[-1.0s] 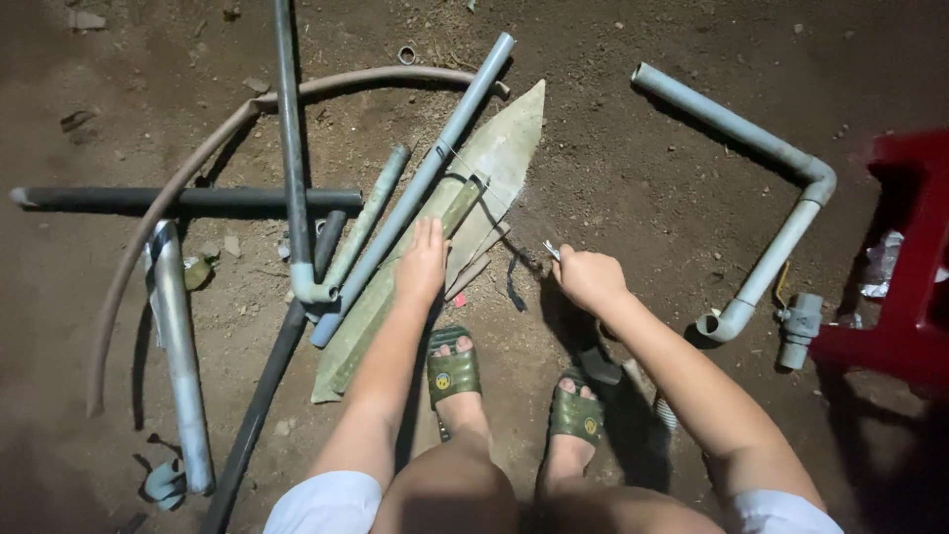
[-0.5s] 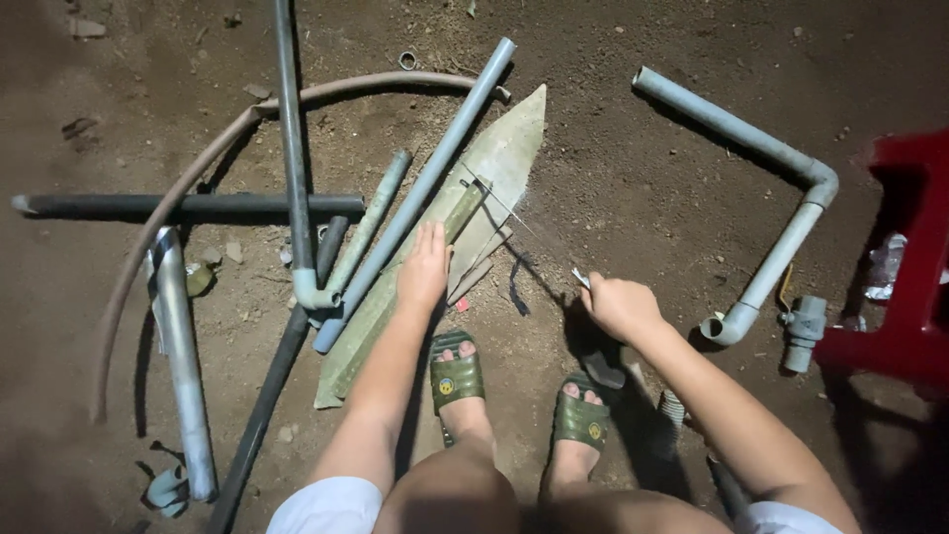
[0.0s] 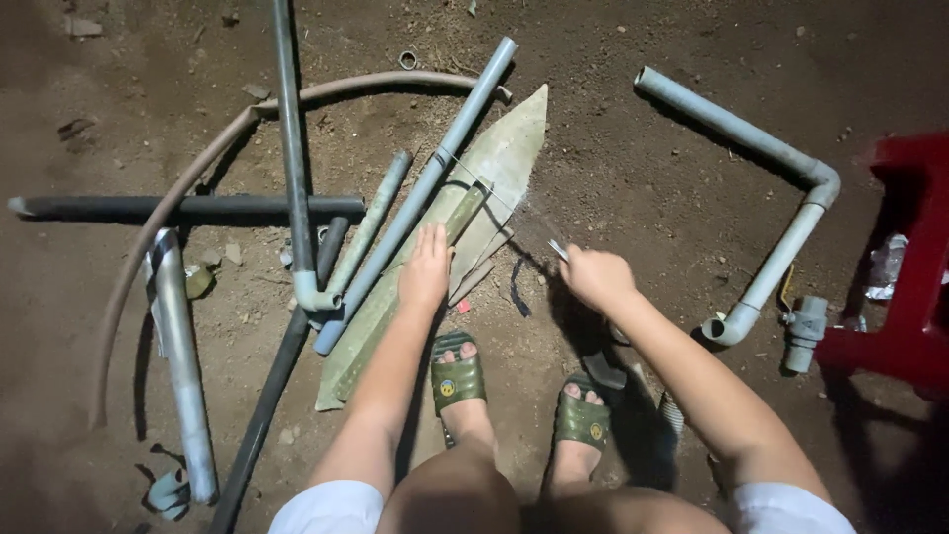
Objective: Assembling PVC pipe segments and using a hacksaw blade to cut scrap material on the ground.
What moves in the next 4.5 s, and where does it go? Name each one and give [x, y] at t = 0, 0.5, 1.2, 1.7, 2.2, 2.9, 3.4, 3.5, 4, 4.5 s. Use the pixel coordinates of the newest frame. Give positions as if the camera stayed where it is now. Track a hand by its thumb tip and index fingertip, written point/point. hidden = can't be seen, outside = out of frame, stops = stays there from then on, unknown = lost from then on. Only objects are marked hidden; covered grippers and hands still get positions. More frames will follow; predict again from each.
thin metal hacksaw blade: [503, 202] [483, 190] [480, 185] [496, 193] [534, 223] [531, 220] [538, 230] [537, 232] [523, 220] [490, 187]
right hand: [564, 265]/[580, 266] [542, 249]/[556, 249] [540, 243]/[554, 244] [554, 255]/[569, 254] [593, 286]/[609, 286] [591, 285]/[605, 285] [599, 295]/[612, 295] [598, 298]/[612, 297] [585, 281]/[599, 278] [550, 248]/[563, 245]

